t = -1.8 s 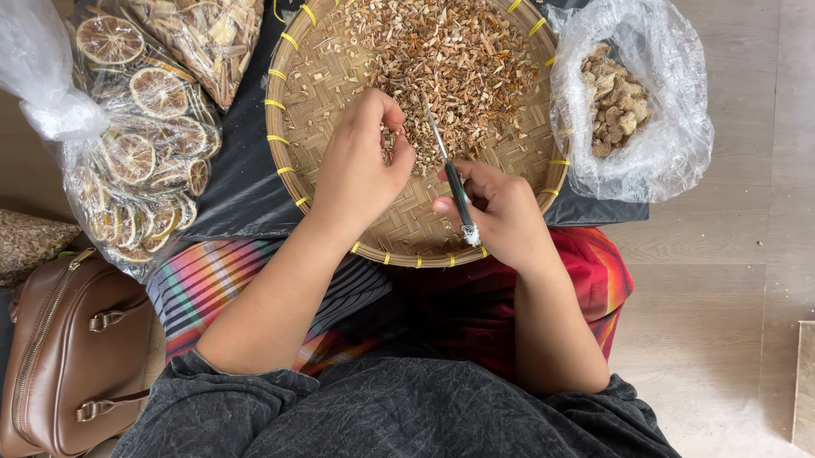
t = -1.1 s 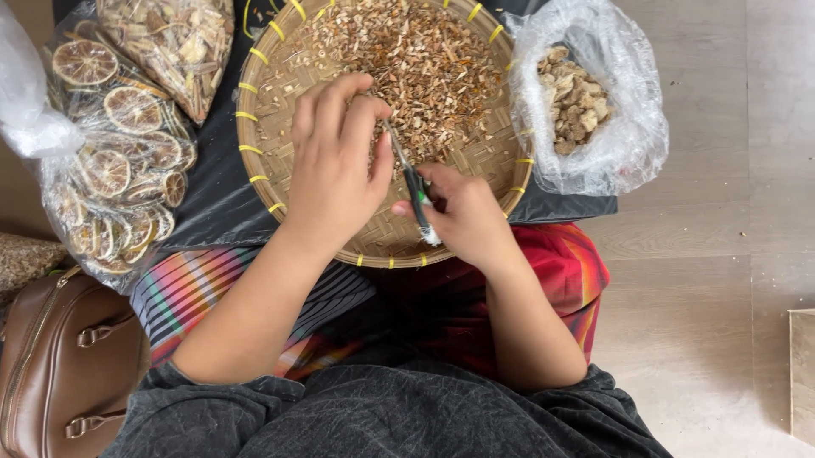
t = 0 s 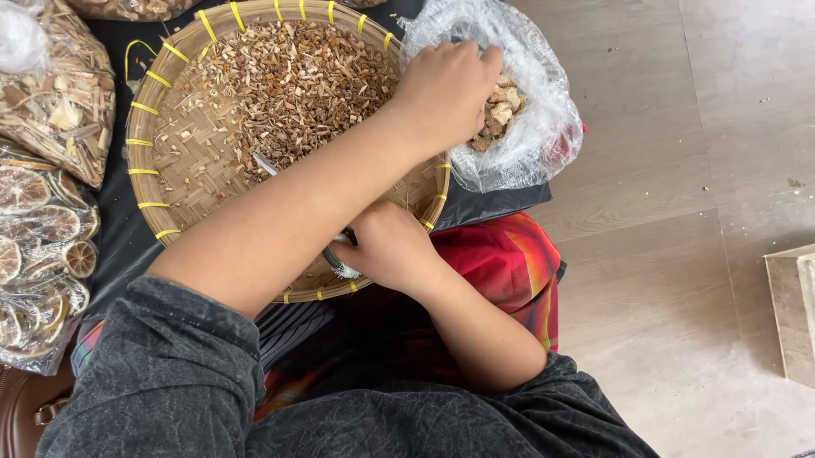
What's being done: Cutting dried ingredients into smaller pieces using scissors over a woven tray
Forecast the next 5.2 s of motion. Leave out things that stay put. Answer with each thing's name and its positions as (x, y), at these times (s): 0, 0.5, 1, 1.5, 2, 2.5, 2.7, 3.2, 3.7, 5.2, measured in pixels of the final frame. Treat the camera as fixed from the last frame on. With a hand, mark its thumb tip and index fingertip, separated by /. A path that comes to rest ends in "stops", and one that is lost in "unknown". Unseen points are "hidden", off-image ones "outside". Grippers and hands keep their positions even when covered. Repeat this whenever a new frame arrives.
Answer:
black-handled scissors: (329, 248) (329, 236) (273, 174) (328, 241) (327, 231) (273, 175) (272, 175) (276, 179) (272, 185) hidden
left hand: (473, 102)/(482, 76) (463, 120)/(455, 130) (455, 116)/(466, 128) (479, 107)/(499, 101) (478, 100)/(484, 105) (475, 102)/(492, 104) (470, 109)/(468, 126) (450, 143)/(473, 124) (448, 130)/(464, 118) (492, 109)/(473, 105)
right hand: (341, 241)/(345, 228) (333, 244)/(353, 226) (337, 241)/(342, 209) (339, 242)/(348, 223) (332, 242)/(348, 223) (341, 242)/(342, 210) (339, 243)/(342, 210) (340, 242)/(343, 218) (339, 243)/(345, 219) (340, 246)/(344, 225)

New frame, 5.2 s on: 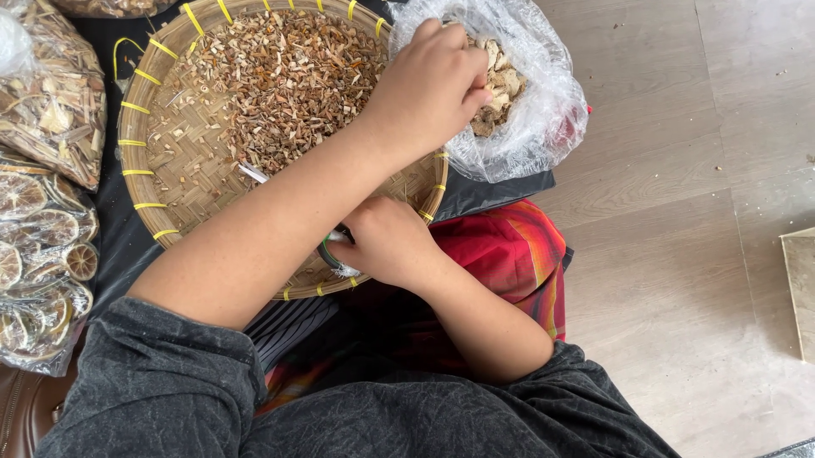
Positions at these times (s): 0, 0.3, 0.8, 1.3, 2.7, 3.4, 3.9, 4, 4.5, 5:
black-handled scissors: hidden hidden (315, 222) (315, 193) (311, 210) (312, 213) (311, 211) (311, 210) (315, 210) (309, 214)
dried ginger slice: hidden (479, 74) (368, 114) (241, 160) (267, 181) (269, 187) (271, 186) (274, 189) (269, 181) (275, 190)
left hand: (488, 95)/(468, 91) (487, 85)/(469, 76) (376, 88)/(351, 98) (242, 165)/(235, 158) (261, 174)/(264, 167) (263, 177)/(262, 170) (265, 177)/(268, 170) (272, 182)/(272, 174) stops
right hand: (337, 241)/(340, 220) (332, 241)/(349, 220) (312, 248)/(321, 197) (301, 229)/(318, 197) (309, 243)/(313, 201) (307, 255)/(318, 207) (307, 255)/(318, 205) (308, 255)/(318, 205) (306, 253)/(311, 214) (302, 259)/(308, 213)

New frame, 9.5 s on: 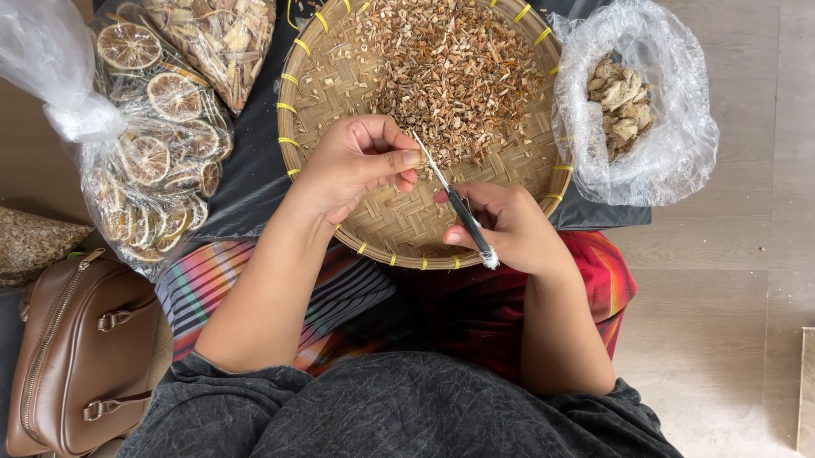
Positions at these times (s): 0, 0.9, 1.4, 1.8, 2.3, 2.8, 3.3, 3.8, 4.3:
black-handled scissors: (453, 196) (464, 200) (464, 189) (455, 190) (451, 190) (451, 189) (458, 175) (454, 183) (450, 188)
dried ginger slice: (422, 160) (427, 171) (418, 152) (426, 152) (421, 153) (419, 151) (415, 136) (415, 130) (423, 146)
left hand: (419, 159)/(416, 151) (423, 170)/(420, 161) (415, 152)/(418, 140) (425, 152)/(426, 148) (417, 151)/(420, 149) (412, 150)/(417, 150) (412, 140)/(413, 123) (415, 133)/(408, 118) (424, 145)/(417, 135)
right hand: (442, 237)/(444, 204) (470, 231)/(454, 224) (458, 227)/(452, 207) (437, 227)/(443, 198) (439, 220)/(444, 203) (443, 217)/(446, 206) (443, 208)/(446, 183) (435, 221)/(448, 181) (432, 224)/(446, 187)

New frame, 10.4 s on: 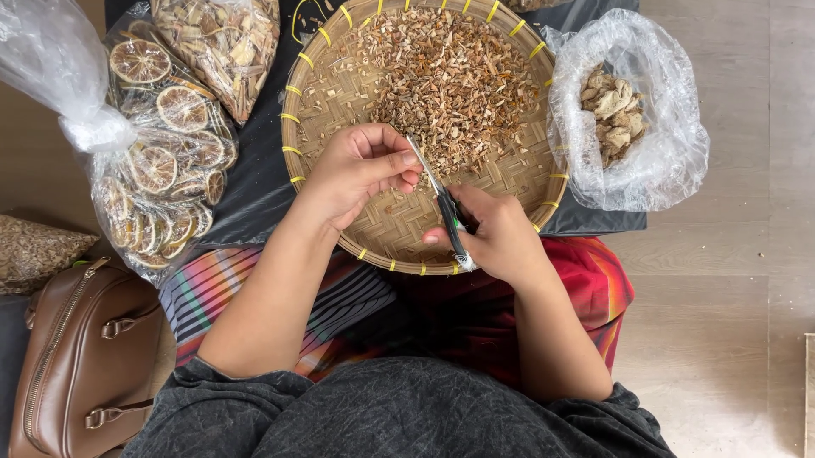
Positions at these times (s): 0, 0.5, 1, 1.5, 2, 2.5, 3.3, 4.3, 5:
black-handled scissors: (443, 198) (444, 199) (446, 201) (449, 197) (446, 198) (446, 204) (447, 201) (457, 242) (450, 222)
left hand: (416, 158)/(413, 155) (420, 165)/(417, 160) (419, 170)/(416, 164) (415, 154)/(414, 143) (419, 155)/(412, 149) (424, 167)/(419, 160) (418, 160)/(413, 156) (522, 157)/(537, 150) (563, 86)/(581, 98)
right hand: (428, 233)/(441, 199) (428, 235)/(440, 203) (431, 235)/(438, 209) (431, 236)/(444, 197) (430, 235)/(443, 202) (428, 245)/(443, 205) (434, 221)/(441, 211) (438, 214)/(458, 204) (462, 223)/(470, 217)

